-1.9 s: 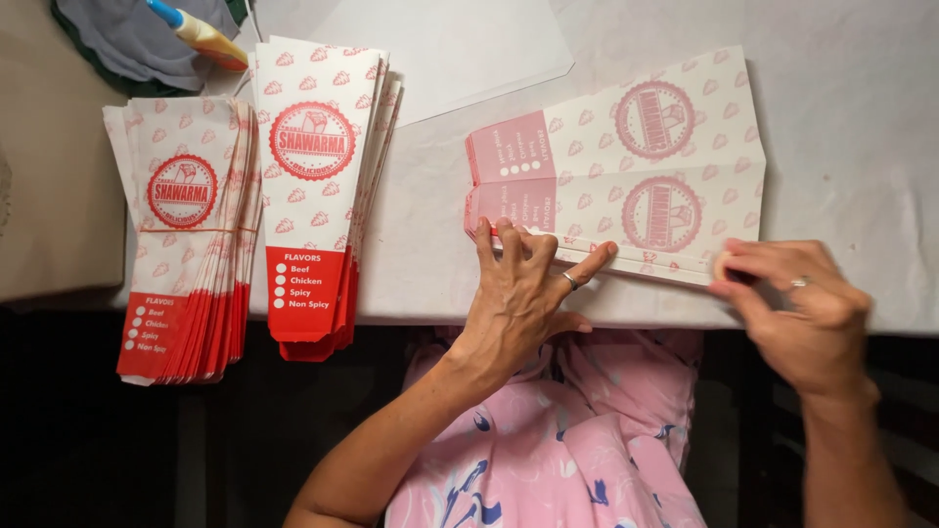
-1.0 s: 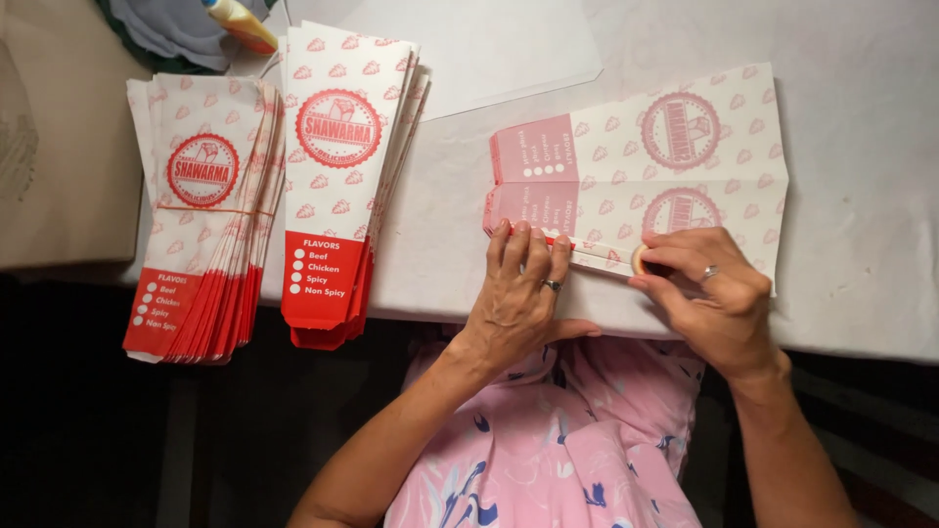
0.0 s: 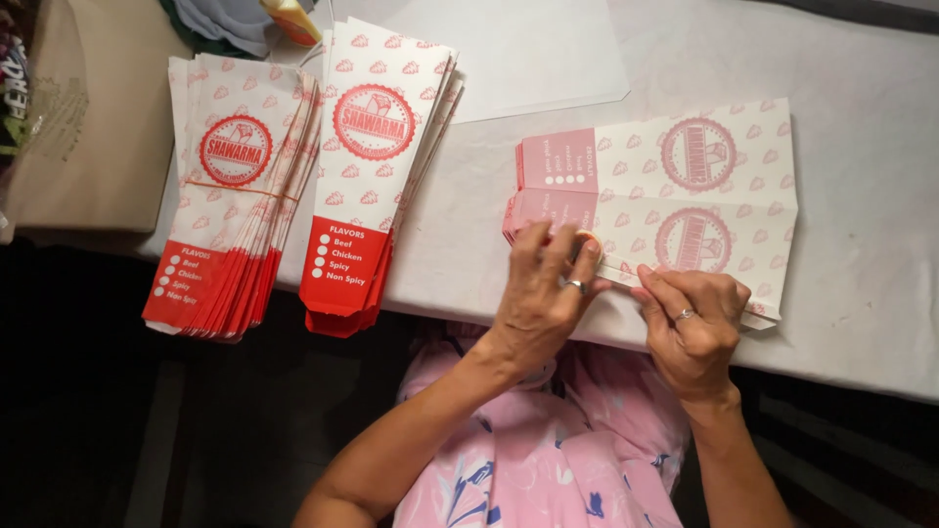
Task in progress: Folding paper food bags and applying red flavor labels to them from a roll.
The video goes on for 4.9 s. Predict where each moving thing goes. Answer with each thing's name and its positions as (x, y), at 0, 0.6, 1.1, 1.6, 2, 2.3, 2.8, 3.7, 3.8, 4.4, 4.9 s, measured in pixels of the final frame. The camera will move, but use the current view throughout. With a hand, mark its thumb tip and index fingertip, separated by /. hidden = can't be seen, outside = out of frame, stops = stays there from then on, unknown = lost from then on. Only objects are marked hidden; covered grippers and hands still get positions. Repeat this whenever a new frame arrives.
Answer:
small round cap-like creasing tool: (585, 245) hidden hidden hidden hidden (472, 204) stops
red and white shawarma paper bag: (660, 198) (661, 200) (657, 198) (659, 198) (658, 199) (658, 200) (661, 193) (659, 195) (655, 199) (669, 228) (664, 229)
left hand: (617, 282)/(602, 241) (526, 231)/(517, 208) (584, 271)/(589, 260) (599, 271)/(597, 252) (488, 207)/(485, 188) (514, 251)/(541, 229) (606, 292)/(615, 279) (629, 300)/(622, 253) (628, 300)/(621, 252) (625, 295)/(624, 256) (625, 292)/(627, 256)
right hand: (629, 283)/(641, 272) (634, 276)/(642, 280) (637, 276)/(641, 280) (636, 275)/(640, 278) (634, 276)/(639, 276) (643, 269)/(646, 272) (644, 258)/(637, 258) (682, 113)/(687, 115) (695, 135)/(699, 144) (636, 252)/(639, 256) (634, 252)/(639, 259)

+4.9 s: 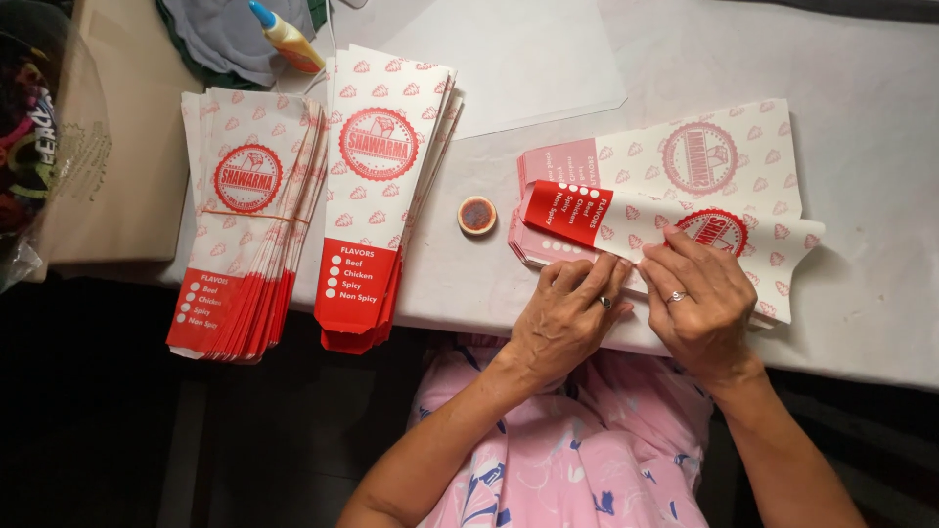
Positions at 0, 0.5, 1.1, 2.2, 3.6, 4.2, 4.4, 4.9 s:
small round cap-like creasing tool: (477, 216) (477, 216) (477, 216) (477, 216) (477, 216) (477, 216) (477, 216) (610, 205)
left hand: (631, 297)/(630, 262) (576, 237)/(579, 236) (565, 229)/(571, 248) (574, 223)/(592, 234) (595, 243)/(609, 243) (660, 349)/(659, 264) stops
right hand: (638, 258)/(643, 264) (639, 260)/(644, 265) (710, 284)/(708, 282) (744, 295)/(740, 298) (706, 306)/(699, 284) (662, 254)/(664, 255) (499, 244)/(499, 226) (606, 218)/(608, 201)

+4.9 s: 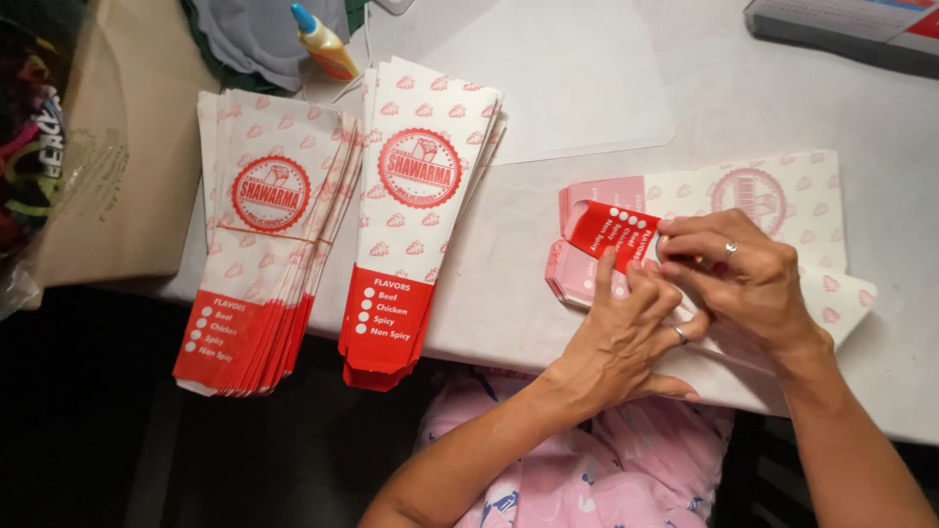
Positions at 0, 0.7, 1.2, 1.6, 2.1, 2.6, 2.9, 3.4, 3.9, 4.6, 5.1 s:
small round cap-like creasing tool: (665, 249) (835, 271) (588, 208) (921, 296) (918, 355) (935, 359) (935, 359) (911, 352) (701, 219) (774, 260) (844, 285)
red and white shawarma paper bag: (712, 268) (715, 270) (734, 274) (721, 277) (729, 280) (737, 280) (738, 282) (729, 280) (723, 275) (720, 272) (720, 286)
left hand: (699, 393)/(697, 314) (694, 396)/(719, 301) (691, 389)/(690, 327) (696, 391)/(722, 300) (696, 391)/(725, 302) (695, 389)/(727, 302) (704, 384)/(727, 299) (711, 382)/(733, 317) (710, 377)/(731, 318) (709, 377)/(730, 320) (714, 379)/(727, 326)
right hand: (659, 263)/(663, 245) (816, 272)/(828, 254) (572, 226)/(575, 206) (887, 292)/(911, 281) (890, 341)/(901, 341) (802, 357)/(807, 359) (801, 357)/(804, 360) (870, 344)/(898, 343) (683, 246)/(690, 222) (762, 289)/(760, 261) (619, 225)/(622, 212)

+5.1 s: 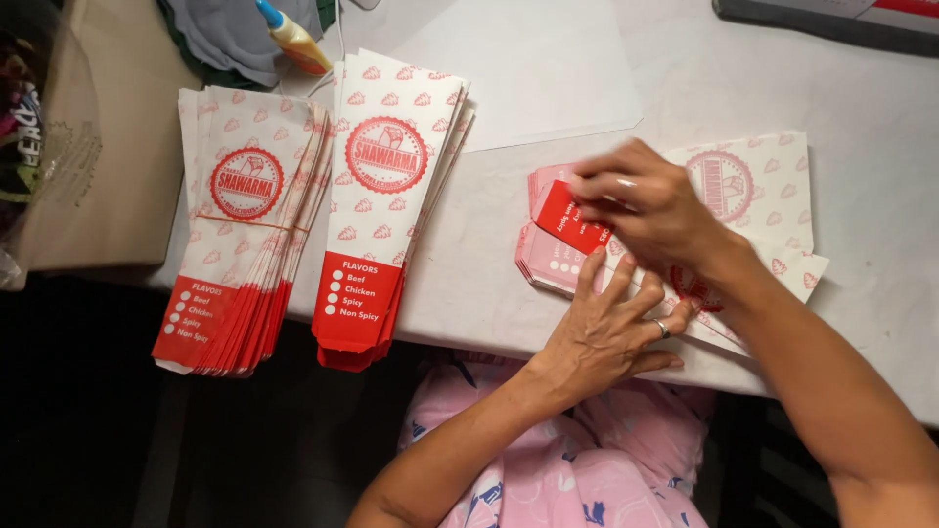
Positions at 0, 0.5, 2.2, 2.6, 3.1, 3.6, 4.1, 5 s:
small round cap-like creasing tool: (805, 263) (870, 285) hidden (906, 309) stops
red and white shawarma paper bag: (675, 264) (683, 259) (364, 204) stops
red and white shawarma paper bag: (697, 202) (697, 202) (697, 202) (682, 241) (674, 237) stops
left hand: (682, 361)/(692, 307) (694, 351)/(697, 296) (423, 232)/(334, 185) (564, 299)/(562, 244) (538, 287)/(546, 214) (543, 292)/(542, 233) (526, 278)/(534, 232) (531, 288)/(540, 246)
right hand: (583, 209)/(585, 196) (850, 286)/(872, 270) unknown

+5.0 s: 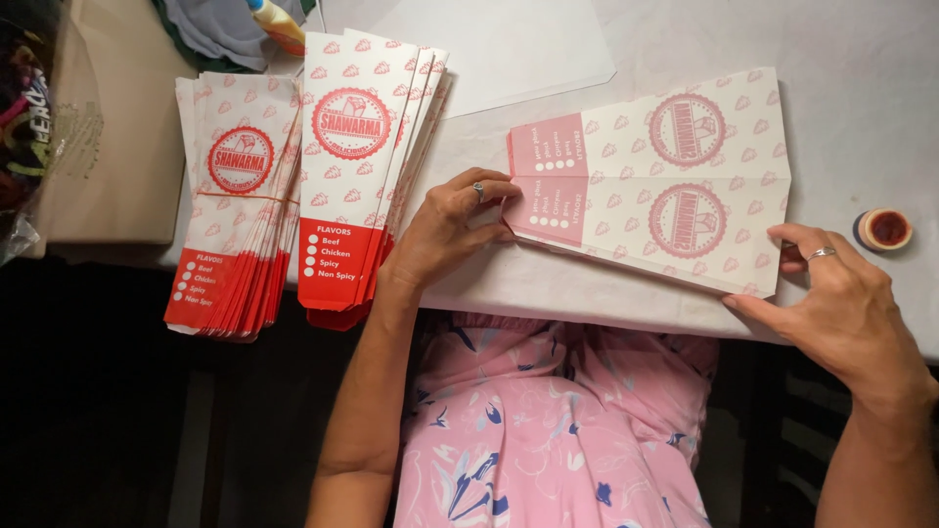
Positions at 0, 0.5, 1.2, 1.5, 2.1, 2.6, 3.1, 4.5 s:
left hand: (512, 237)/(517, 194) (522, 237)/(518, 197) (536, 239)/(518, 203) (538, 238)/(519, 203) (540, 239)/(521, 200) (540, 230)/(522, 202) (544, 224)/(523, 200) (538, 224)/(529, 223)
right hand: (736, 307)/(776, 232) (741, 303)/(778, 253) (711, 288)/(745, 252) (635, 257)/(647, 250) (636, 258)/(645, 254) (642, 251)/(645, 252) (637, 252)/(643, 251) (589, 234)/(598, 242)

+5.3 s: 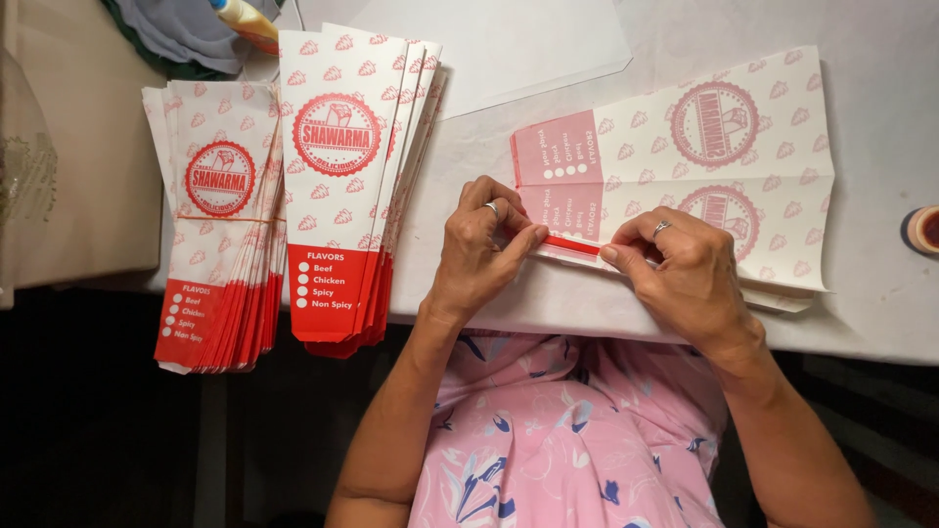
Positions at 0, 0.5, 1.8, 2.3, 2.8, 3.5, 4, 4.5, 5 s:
left hand: (544, 226)/(526, 236) (554, 240)/(569, 254) (624, 348)/(630, 251) (623, 350)/(645, 257) (629, 338)/(639, 254) (625, 329)/(639, 256) stops
right hand: (608, 243)/(619, 246) (610, 251)/(619, 247) (702, 273)/(722, 271) (705, 272)/(719, 268) (737, 271)/(761, 280) (831, 271)/(848, 271) (745, 265)/(755, 259) (723, 291)/(736, 281) (739, 290)/(751, 282)

